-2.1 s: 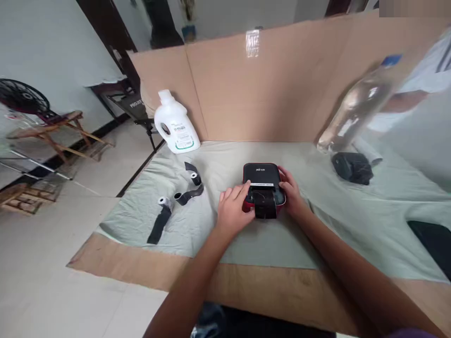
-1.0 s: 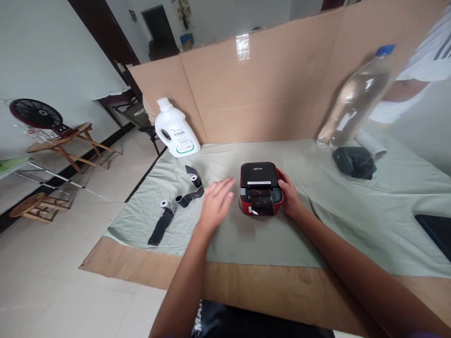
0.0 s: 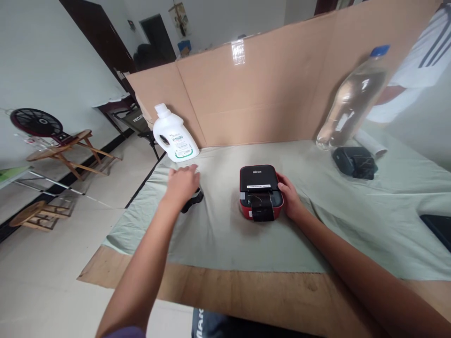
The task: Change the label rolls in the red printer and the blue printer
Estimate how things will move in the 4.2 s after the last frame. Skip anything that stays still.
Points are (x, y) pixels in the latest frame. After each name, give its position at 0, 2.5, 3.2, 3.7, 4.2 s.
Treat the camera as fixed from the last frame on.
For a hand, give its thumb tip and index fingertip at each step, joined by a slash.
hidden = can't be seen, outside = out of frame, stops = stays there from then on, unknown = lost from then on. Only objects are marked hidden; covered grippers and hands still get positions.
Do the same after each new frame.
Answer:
red and black label printer: (260, 192) hidden (185, 164) stops
small dark blue label printer: (354, 162) (354, 162) (356, 160) (332, 166) (265, 183)

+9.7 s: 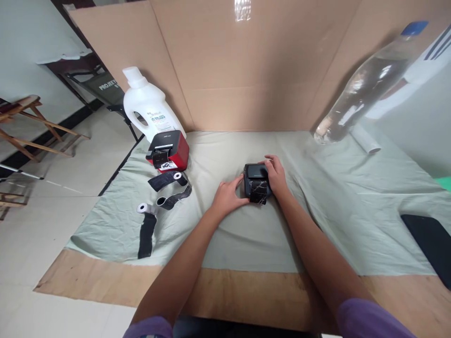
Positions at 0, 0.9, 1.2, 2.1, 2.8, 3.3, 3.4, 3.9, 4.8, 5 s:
small dark blue label printer: (256, 182) (257, 184) (259, 185) (258, 180) (257, 182) (257, 178) (257, 177) (257, 178) (261, 192) (261, 192)
black label roll with white core: (144, 209) (144, 209) (144, 209) (144, 209) (144, 209) (144, 209) (144, 209) (136, 209) (248, 162) (253, 163)
black label roll with white core: hidden hidden hidden (256, 174) (258, 166) (172, 223) stops
left hand: (249, 199)/(245, 174) (248, 199)/(243, 172) (247, 190)/(243, 171) (247, 165)/(250, 157) (254, 170)/(259, 159) (177, 222)/(178, 211) (177, 223)/(177, 209) (142, 208)/(141, 195) (250, 168)/(250, 144) (249, 164)/(242, 150)
right hand: (266, 160)/(264, 158) (266, 160)/(264, 159) (266, 160)/(264, 159) (271, 157)/(265, 153) (271, 157)/(265, 155) (271, 157)/(264, 155) (270, 157)/(265, 155) (271, 157)/(266, 155) (252, 156)/(249, 151) (253, 160)/(249, 148)

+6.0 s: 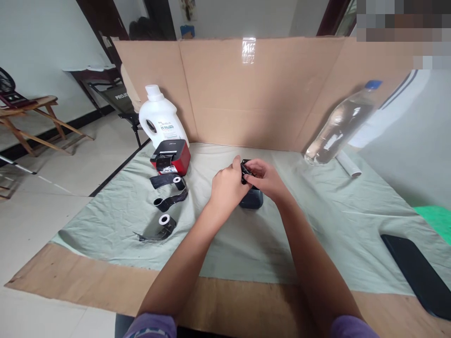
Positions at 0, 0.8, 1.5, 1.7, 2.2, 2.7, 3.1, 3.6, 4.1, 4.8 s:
small dark blue label printer: (252, 194) (252, 194) (252, 187) (253, 187) (255, 189) (254, 190) (255, 192) (251, 192) (249, 194) (272, 192)
black label roll with white core: (246, 173) (250, 180) (249, 185) (250, 186) (252, 187) (250, 188) hidden hidden hidden hidden
left hand: (245, 181)/(239, 158) (251, 201)/(255, 185) (253, 216)/(255, 214) (256, 214)/(249, 215) (251, 198)/(251, 189) (251, 206)/(258, 206) (254, 211)/(260, 210) (240, 176)/(240, 172) (244, 186)/(239, 175) (253, 184)/(244, 174)
right hand: (243, 177)/(245, 170) (254, 179)/(249, 174) (256, 179)/(258, 176) (256, 174)/(263, 174) (256, 169)/(264, 173) (257, 171)/(264, 173) (255, 183)/(260, 181) (254, 184)/(254, 176) (252, 185)/(252, 176) (247, 199)/(260, 179)

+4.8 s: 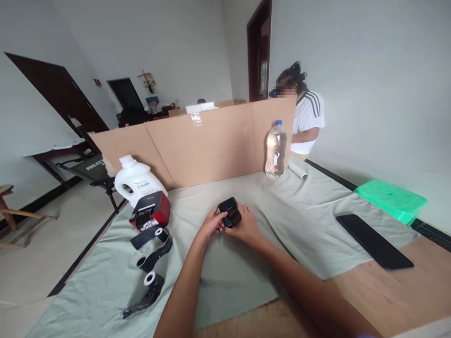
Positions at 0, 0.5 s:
small dark blue label printer: (229, 212) (289, 183)
left hand: (227, 210)/(220, 204) (287, 183)/(276, 176)
right hand: (226, 226)/(232, 203) (282, 192)/(294, 180)

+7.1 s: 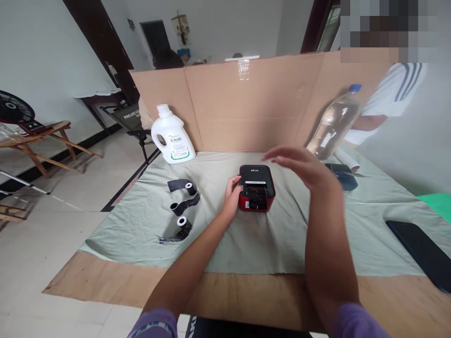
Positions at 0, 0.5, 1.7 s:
right hand: (279, 163)/(272, 162) (265, 167)/(260, 166) (270, 157)/(264, 162)

